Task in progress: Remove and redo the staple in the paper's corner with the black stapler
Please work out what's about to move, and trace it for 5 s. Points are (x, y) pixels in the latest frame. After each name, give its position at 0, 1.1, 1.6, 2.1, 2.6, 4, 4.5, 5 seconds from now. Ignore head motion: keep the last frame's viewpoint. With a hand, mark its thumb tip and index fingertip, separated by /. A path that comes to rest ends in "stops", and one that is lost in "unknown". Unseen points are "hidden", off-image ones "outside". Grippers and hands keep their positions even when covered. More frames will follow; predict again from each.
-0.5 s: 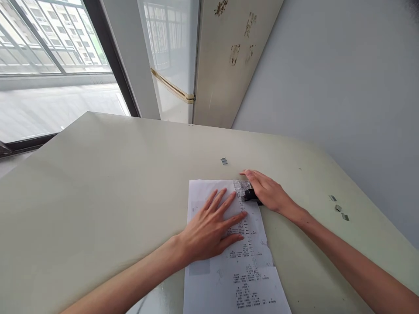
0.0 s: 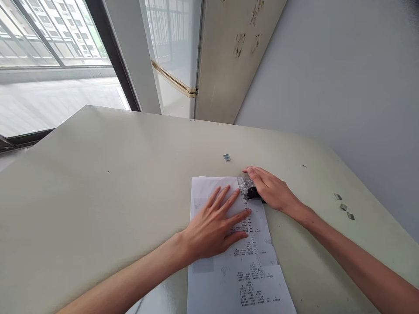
black stapler: (255, 194) (261, 192) (261, 196) (261, 192) (262, 187) (299, 159) (254, 164) (238, 185)
printed white paper sheets: (234, 244) (234, 244) (223, 257) (188, 234) (187, 224) (320, 206) (311, 210) (311, 210)
right hand: (250, 170)/(242, 173) (240, 176)/(235, 169) (267, 186)/(251, 182) (269, 197)/(265, 186) (268, 191)/(263, 182) (310, 168)/(302, 161) (262, 169)/(257, 164) (243, 188)/(240, 180)

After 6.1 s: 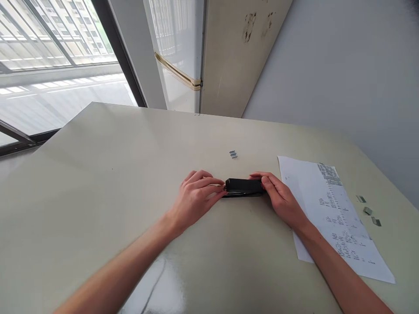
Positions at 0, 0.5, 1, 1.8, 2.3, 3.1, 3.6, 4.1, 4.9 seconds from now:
black stapler: (244, 188) (243, 188) (241, 189) (241, 200) (239, 202) (247, 187) (245, 184) (230, 166) (209, 150)
short silver staple strip: hidden hidden hidden hidden hidden hidden hidden (198, 180) (213, 189)
left hand: (226, 191)/(224, 194) (198, 164)/(198, 181) (202, 157)/(211, 169) (199, 166)/(208, 164) (208, 172)/(214, 165) (200, 159)/(210, 168) (217, 176)/(227, 176) (198, 164)/(205, 168) (205, 168)/(228, 172)
right hand: (263, 178)/(250, 177) (263, 179)/(253, 175) (249, 193)/(248, 188) (252, 195)/(246, 210) (250, 199)/(239, 209) (260, 192)/(256, 193) (257, 189)/(254, 189) (235, 172)/(238, 168) (218, 196)/(215, 192)

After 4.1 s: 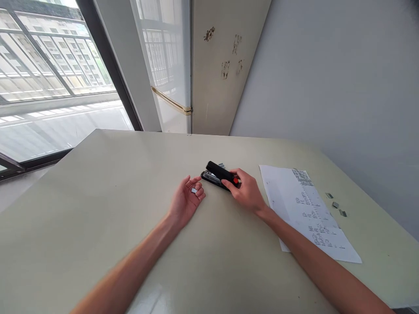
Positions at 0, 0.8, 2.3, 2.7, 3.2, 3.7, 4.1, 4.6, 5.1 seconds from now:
black stapler: (220, 176) (202, 164) (202, 164) (202, 164) (202, 164) (202, 164) (202, 164) (200, 164) (224, 163)
printed white paper sheets: (301, 209) (301, 209) (301, 209) (301, 207) (299, 209) (249, 234) (212, 237) (200, 237) (200, 237)
short silver staple strip: (194, 190) (207, 198) (342, 204) stops
left hand: (193, 176)/(199, 178) (199, 178)/(218, 180) (208, 179)/(216, 183) (213, 180)/(218, 184) (213, 183)/(217, 185) (234, 206)/(237, 208) (206, 225)/(210, 208) (200, 217)/(204, 193) (198, 214)/(200, 191)
right hand: (223, 180)/(227, 177) (211, 200)/(208, 197) (287, 178)/(289, 186) (285, 180)/(288, 188) (283, 182)/(286, 190) (235, 201)/(236, 207) (217, 185)/(216, 182) (201, 168)/(202, 165) (226, 167)/(226, 162)

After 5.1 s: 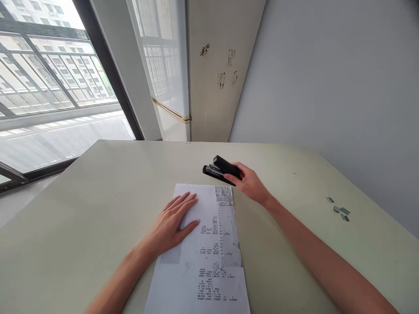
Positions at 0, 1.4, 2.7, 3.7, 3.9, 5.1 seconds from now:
black stapler: (223, 171) (263, 204) (264, 204) (269, 203) stops
printed white paper sheets: (200, 247) (196, 234) stops
short silver staple strip: (223, 172) (223, 172) (223, 172) (223, 172) (222, 171) (238, 185)
left hand: (199, 223)/(200, 200) (224, 205)/(222, 181) (249, 210)/(248, 200) (220, 170)/(223, 165) (221, 171)/(223, 169) (244, 188)/(241, 187)
right hand: (225, 175)/(224, 170) (281, 190)/(270, 190) (266, 206)/(264, 199) (271, 206)/(271, 201) stops

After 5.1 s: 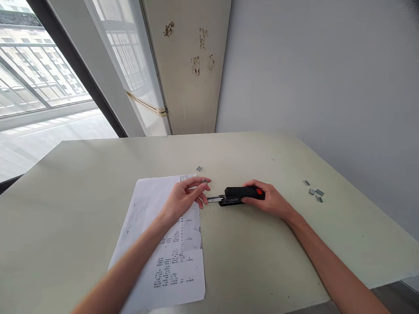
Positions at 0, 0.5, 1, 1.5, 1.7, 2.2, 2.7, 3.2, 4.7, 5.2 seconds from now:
black stapler: (242, 195) (243, 196) (242, 196) (242, 196) (243, 196) (241, 202) (237, 208) (234, 211) (235, 205) (238, 202)
printed white paper sheets: (164, 237) (164, 237) (164, 237) (164, 237) (164, 237) (164, 237) (164, 237) (164, 237) (168, 250) (190, 254)
short silver staple strip: (204, 181) (200, 184) (210, 198) (212, 200) (213, 200) (216, 213) hidden hidden hidden hidden
left hand: (210, 184)/(211, 183) (201, 182)/(208, 193) (211, 199)/(214, 197) (213, 200)/(216, 198) (214, 201)/(215, 199) (215, 218)/(215, 218) (221, 220)/(218, 218) (222, 221)/(215, 217) (185, 181)/(179, 187) (195, 184)/(189, 192)
right hand: (241, 199)/(243, 194) (241, 199)/(243, 195) (241, 199)/(242, 194) (241, 199)/(242, 194) (241, 200)/(242, 194) (241, 205)/(240, 197) (238, 212)/(236, 203) (233, 216)/(232, 206) (233, 209)/(235, 201) (232, 208)/(234, 199)

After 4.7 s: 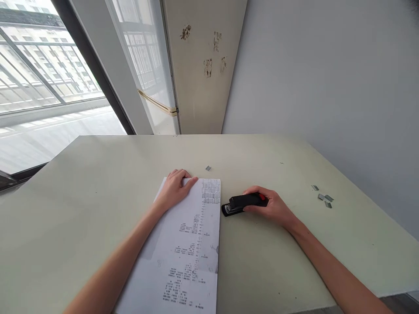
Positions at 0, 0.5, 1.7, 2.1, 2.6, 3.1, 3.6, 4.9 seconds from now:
black stapler: (244, 203) (247, 201) (236, 201) (236, 203) (236, 203) (236, 204) (235, 204) (243, 202)
printed white paper sheets: (179, 242) (201, 247) (201, 256) stops
left hand: (196, 178)/(189, 183) (205, 181)/(198, 189) (225, 238)/(232, 222) stops
right hand: (242, 207)/(244, 200) (242, 206)/(243, 198) (232, 182)/(226, 181) (232, 184)/(226, 182) (232, 186)/(227, 185) (232, 186)/(227, 185) (231, 186)/(226, 186) (226, 190)/(223, 182)

